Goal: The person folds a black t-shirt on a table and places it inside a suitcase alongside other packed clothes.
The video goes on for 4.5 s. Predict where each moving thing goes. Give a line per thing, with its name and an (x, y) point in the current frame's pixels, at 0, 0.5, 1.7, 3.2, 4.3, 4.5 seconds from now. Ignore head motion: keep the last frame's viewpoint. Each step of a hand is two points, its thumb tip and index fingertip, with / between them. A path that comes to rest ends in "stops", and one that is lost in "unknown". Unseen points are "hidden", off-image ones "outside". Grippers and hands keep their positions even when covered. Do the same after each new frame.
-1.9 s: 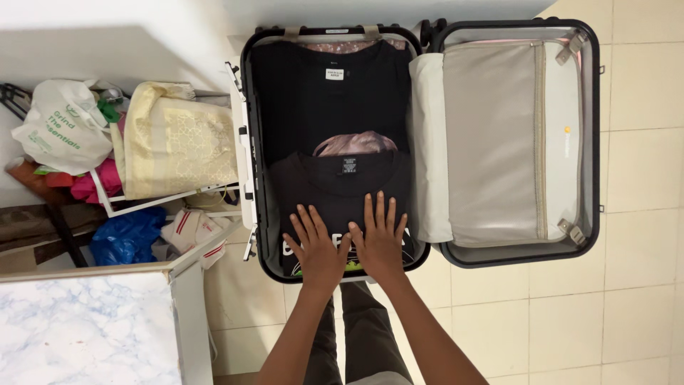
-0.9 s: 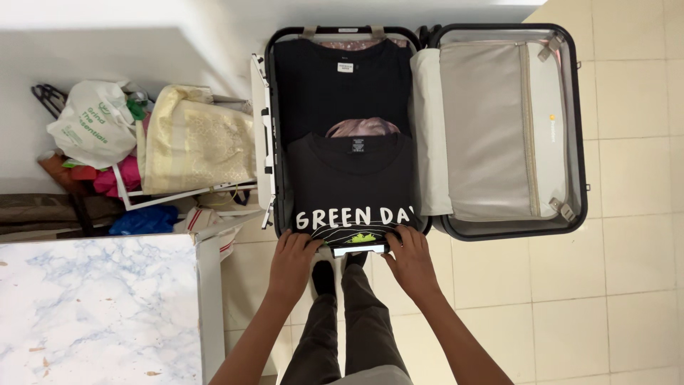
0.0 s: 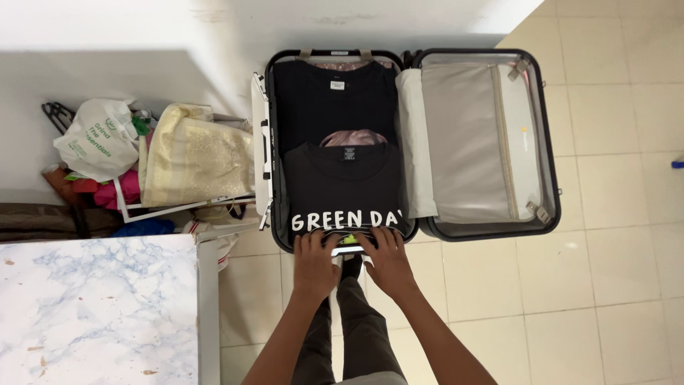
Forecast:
left hand: (332, 266)/(332, 234) (328, 272)/(305, 232) outside outside outside outside
right hand: (367, 263)/(360, 232) (363, 274)/(382, 232) outside outside outside outside

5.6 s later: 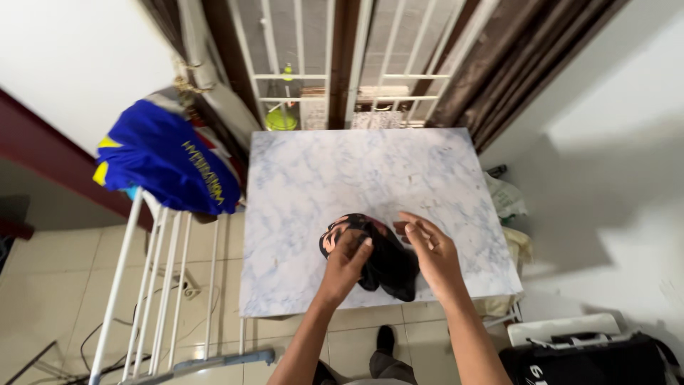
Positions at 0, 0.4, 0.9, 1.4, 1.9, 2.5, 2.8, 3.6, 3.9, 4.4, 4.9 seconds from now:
black t-shirt with orange print: (372, 255) (407, 242) (437, 221) (415, 220) (401, 222) (414, 225) (407, 222) (370, 174) (370, 162) (370, 168) (369, 176)
left hand: (367, 244)/(368, 239) (396, 225)/(395, 224) (430, 230)/(412, 202) (394, 203)/(396, 190) (386, 205)/(383, 197) (351, 232)/(349, 231) (333, 244)/(329, 229) (262, 160)/(259, 148) (254, 147)/(247, 142) (256, 148)/(251, 142) (256, 163)/(251, 158)
right hand: (406, 228)/(401, 213) (434, 240)/(430, 231) (470, 201)/(455, 180) (419, 218)/(428, 185) (423, 199)/(417, 189) (462, 189)/(460, 162) (488, 181)/(482, 167) (454, 153)/(457, 144) (467, 136)/(470, 133) (480, 133)/(482, 131) (485, 155)/(485, 146)

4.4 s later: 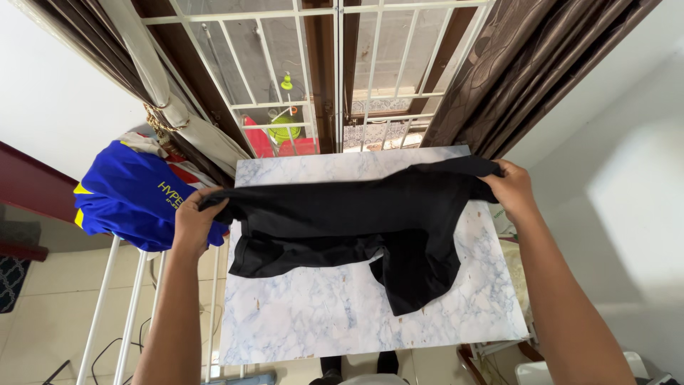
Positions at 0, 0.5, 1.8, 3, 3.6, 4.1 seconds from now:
black t-shirt with orange print: (353, 219) (353, 225) (351, 257) (347, 226) (346, 232) (350, 234)
left hand: (225, 200)/(221, 191) (229, 213)/(225, 206) (251, 206)/(248, 199) (324, 248)/(325, 234) (348, 307)/(353, 304) (349, 311)/(346, 299)
right hand: (479, 173)/(482, 169) (486, 196)/(487, 184) (461, 188)/(464, 182) (391, 222)/(392, 214) (393, 288)/(393, 286) (412, 292)/(411, 287)

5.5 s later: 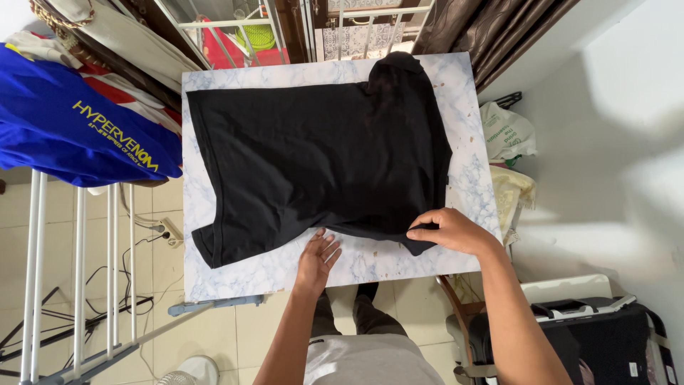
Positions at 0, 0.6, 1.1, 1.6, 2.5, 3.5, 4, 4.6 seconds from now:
black t-shirt with orange print: (323, 158) (320, 164) (320, 166) (322, 172) (295, 200) (290, 210) (304, 204) (322, 208)
left hand: (318, 239)/(324, 231) (324, 244)/(325, 246) (295, 230)/(300, 238) (257, 238)/(267, 234) (222, 280)/(242, 271) (220, 312)/(204, 296) (249, 287)/(231, 269) (390, 311)/(395, 291)
right hand: (410, 236)/(412, 233) (354, 251)/(353, 240) (367, 247)/(364, 240) (374, 247)/(371, 246) (318, 302)/(316, 279) (341, 302)/(340, 286) (398, 289)/(409, 277) (460, 298)/(462, 291)

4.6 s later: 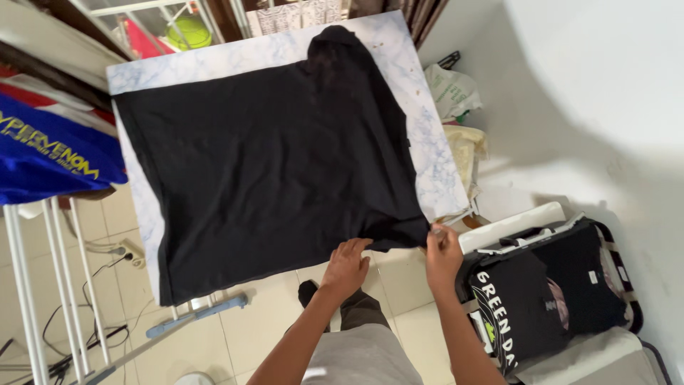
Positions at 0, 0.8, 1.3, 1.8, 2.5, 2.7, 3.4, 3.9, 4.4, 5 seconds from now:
black t-shirt with orange print: (280, 169) (296, 145) (296, 134) (296, 134) (269, 118) (262, 105) (266, 111) (266, 120) (266, 116) (270, 128)
left hand: (367, 259)/(369, 240) (367, 209)/(355, 180) (348, 186)/(338, 169) (273, 135)/(267, 122) (186, 86)/(182, 77) (171, 79)/(168, 76) (255, 65)/(253, 54) (301, 39)/(291, 39) (283, 16)/(265, 5) (303, 26)/(294, 9)
right hand: (430, 235)/(432, 229) (435, 172)/(439, 147) (422, 150)/(425, 138) (375, 90)/(377, 86) (334, 32)/(338, 23) outside (321, 42)/(325, 25) (320, 46)/(326, 28) stops

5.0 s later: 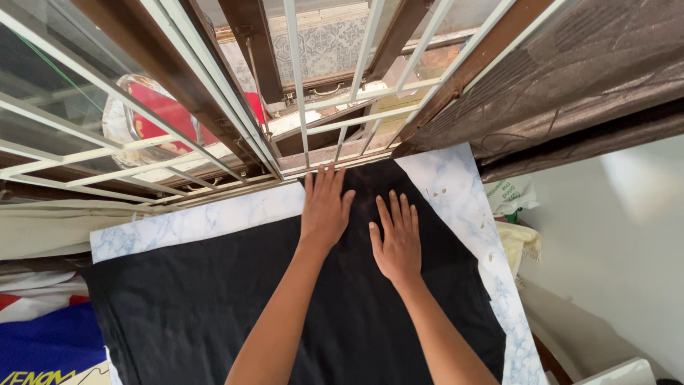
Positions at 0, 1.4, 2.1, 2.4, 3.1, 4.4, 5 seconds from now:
left hand: (353, 191)/(341, 167) (317, 275)/(304, 246) (315, 275)/(304, 242) (316, 275)/(304, 242) (356, 327)/(346, 298) outside outside
right hand: (372, 223)/(380, 198) (347, 256)/(341, 226) (373, 259)/(368, 229) (445, 254)/(459, 225) (461, 335)/(471, 304) outside outside

